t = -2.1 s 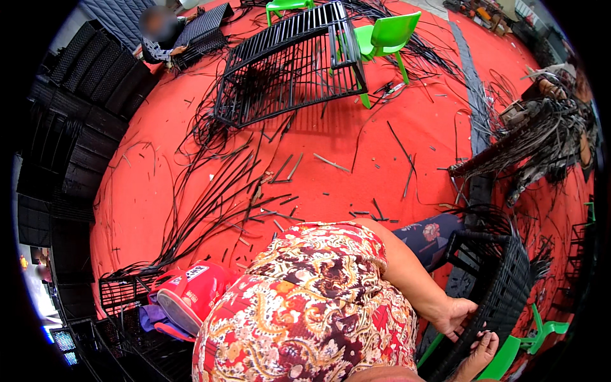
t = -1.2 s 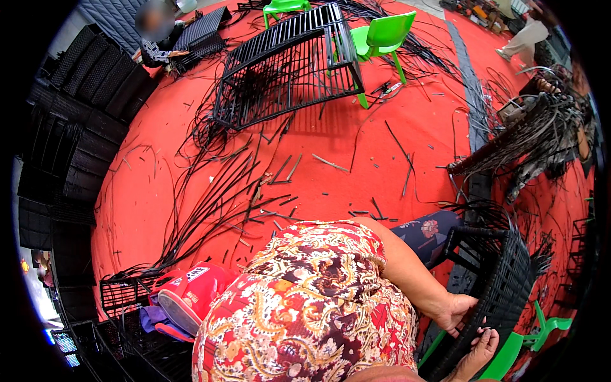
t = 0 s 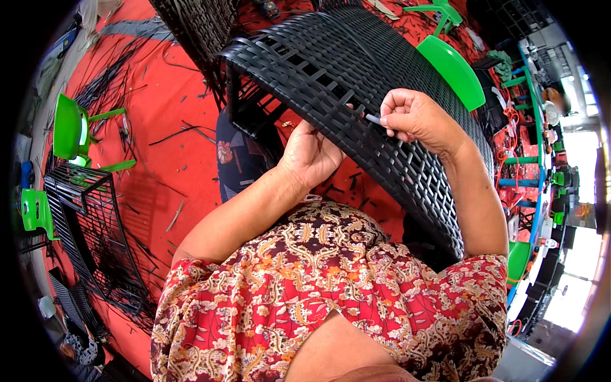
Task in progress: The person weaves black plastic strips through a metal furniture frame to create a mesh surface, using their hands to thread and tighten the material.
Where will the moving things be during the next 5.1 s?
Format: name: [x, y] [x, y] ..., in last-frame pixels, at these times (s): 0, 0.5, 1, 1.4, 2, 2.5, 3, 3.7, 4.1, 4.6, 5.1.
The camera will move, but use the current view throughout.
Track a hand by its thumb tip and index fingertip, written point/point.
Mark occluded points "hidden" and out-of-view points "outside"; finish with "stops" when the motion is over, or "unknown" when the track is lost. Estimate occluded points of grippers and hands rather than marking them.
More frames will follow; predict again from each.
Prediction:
black woven furniture frame: [382, 95] [384, 96] [383, 100] [382, 98] [388, 97] [380, 98] [375, 98] [371, 84] [390, 102] [392, 113] [394, 111]
black plastic strip: [373, 118] [365, 109] [338, 84] [337, 85] [342, 72] [347, 99] [360, 89] [376, 78] [352, 92] [344, 101] [359, 100]
left hand: [320, 105]/[345, 106] [317, 104]/[339, 100] [302, 100]/[325, 95] [297, 95]/[322, 90] [290, 88]/[318, 81] [303, 93]/[325, 89] [334, 87]/[358, 81] [340, 75]/[362, 76] [290, 86]/[320, 80] [290, 95]/[321, 89] [293, 101]/[316, 86]
right hand: [381, 119]/[385, 120] [372, 114]/[374, 108] [342, 89]/[344, 89] [343, 85]/[346, 89] [339, 71]/[340, 74] [352, 99]/[359, 95] [370, 85]/[371, 81] [382, 67]/[379, 63] [356, 87]/[357, 89] [342, 101]/[347, 89] [359, 106]/[360, 95]

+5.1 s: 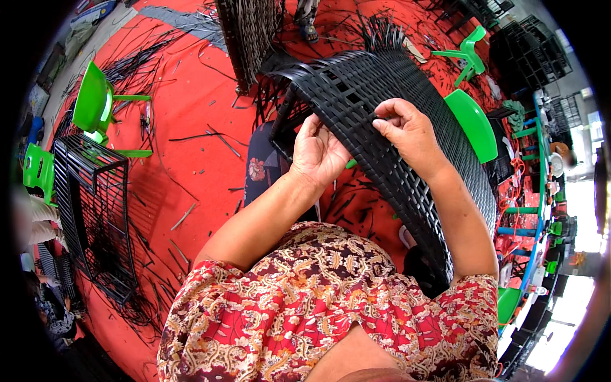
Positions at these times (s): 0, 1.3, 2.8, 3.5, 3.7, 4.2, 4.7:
black woven furniture frame: [406, 132] [406, 135] [420, 146] [420, 144] [419, 141] [419, 139] [417, 144]
black plastic strip: [376, 118] hidden [356, 91] [355, 96] [354, 93] [343, 83] [344, 85]
left hand: [319, 111]/[340, 101] [356, 103]/[375, 102] [315, 98]/[341, 90] [318, 96]/[341, 90] [319, 94]/[344, 89] [323, 92]/[342, 86] [326, 89]/[345, 84]
right hand: [376, 124]/[378, 114] [379, 97]/[379, 99] [356, 90]/[356, 98] [353, 94]/[359, 101] [356, 95]/[362, 90] [350, 87]/[346, 81] [345, 86]/[349, 87]

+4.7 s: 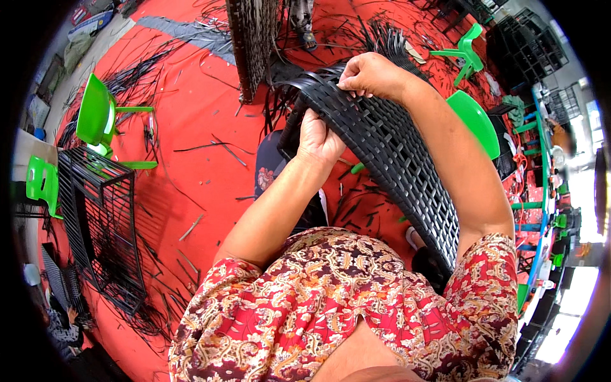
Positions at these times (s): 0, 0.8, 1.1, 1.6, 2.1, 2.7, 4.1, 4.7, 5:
black woven furniture frame: [411, 134] [403, 130] [401, 132] [391, 159] [384, 161] [385, 163] [376, 152] [387, 169] [382, 157]
black plastic strip: [339, 86] [325, 68] [320, 64] [372, 180] [361, 175] [398, 200] [358, 177] [355, 188] [408, 209]
left hand: [322, 90]/[340, 84] [317, 70]/[310, 68] [326, 74]/[313, 77] [262, 54]/[245, 57] [183, 22]/[175, 27] [224, 38]/[230, 43] [185, 35]/[191, 38] [137, 46]/[137, 43] [352, 98]/[361, 102]
right hand: [339, 87]/[343, 88] [321, 53]/[321, 55] [357, 68]/[352, 64] [415, 254]/[427, 228] [418, 249]/[430, 227] [475, 293]/[480, 283] [464, 302]/[478, 280] [458, 310]/[479, 282] [480, 302]/[494, 289]

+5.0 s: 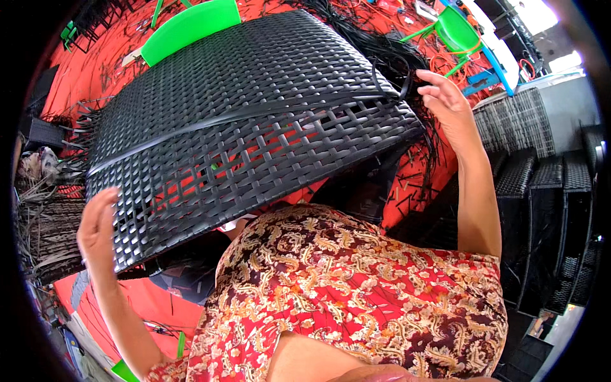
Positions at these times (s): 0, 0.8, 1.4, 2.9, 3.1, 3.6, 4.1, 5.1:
black plastic strip: [243, 153] [379, 62] [199, 169] [252, 138] [254, 138] [252, 139] [248, 143] [334, 42]
left hand: [106, 207]/[111, 196] [374, 102]/[372, 94] [71, 197]/[75, 195] [78, 239]/[74, 251] [78, 241]/[74, 252] [77, 245]/[76, 253] [76, 246]/[77, 251] [324, 35]/[333, 42]
right hand: [426, 103]/[420, 76] [383, 68]/[390, 60] [440, 89]/[437, 64] [458, 69]/[451, 63] [458, 66]/[453, 59] [455, 63]/[448, 54] [421, 61]/[421, 50] [360, 59]/[372, 32]

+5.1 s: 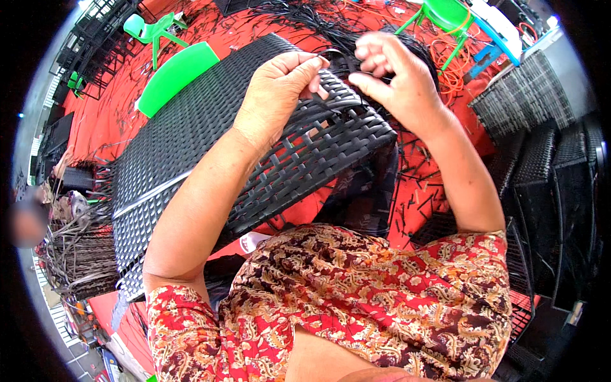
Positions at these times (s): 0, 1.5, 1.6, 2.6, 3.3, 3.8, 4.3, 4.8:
black woven furniture frame: [234, 143] [234, 143] [234, 143] [234, 143] [264, 131] [265, 125] [254, 132] [248, 135]
black plastic strip: [331, 59] [322, 99] [347, 133] [279, 164] [263, 174] [272, 169] [257, 179] [223, 206]
left hand: [317, 63]/[328, 66] [230, 128]/[238, 115] [147, 163]/[154, 151] [111, 257]/[114, 268] [126, 259]/[122, 247] [247, 243]/[230, 197] [252, 235]/[236, 189] [236, 251]/[205, 211]
right hand: [356, 78]/[361, 48] [392, 90]/[383, 91] [392, 86]/[384, 87] [437, 95]/[441, 91] [377, 143]/[376, 118] [362, 175]/[362, 127] [319, 203]/[299, 156] [285, 226]/[248, 188]

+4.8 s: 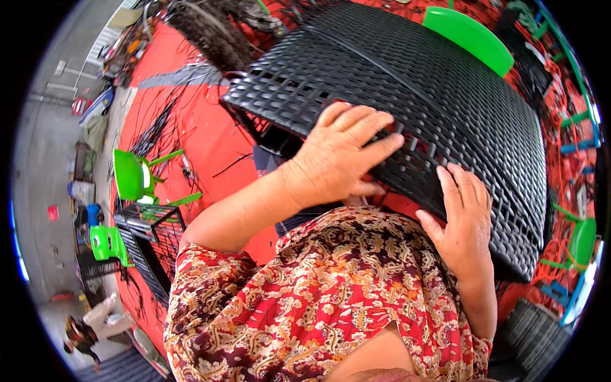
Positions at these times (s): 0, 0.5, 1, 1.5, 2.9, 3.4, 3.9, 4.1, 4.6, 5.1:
black woven furniture frame: [415, 110] [403, 104] [448, 126] [461, 138] [431, 134] [439, 146] [437, 127] [431, 121] [456, 135] [456, 135]
black plastic strip: [411, 153] [385, 135] hidden hidden hidden hidden hidden hidden hidden hidden
black plastic strip: hidden hidden hidden hidden hidden [548, 275] [563, 263] [572, 258] [578, 267] [569, 195]
left hand: [372, 188]/[400, 140] [324, 159]/[338, 106] [237, 109]/[258, 88] [231, 98]/[254, 74] [236, 123]/[247, 98] [239, 129]/[250, 106] [251, 132]/[265, 106] [252, 133]/[266, 109] [248, 109]/[251, 76] [520, 177]/[506, 179]
right hand: [425, 216]/[445, 170] [430, 215]/[446, 173] [412, 208]/[430, 170] [430, 196]/[433, 170] unknown

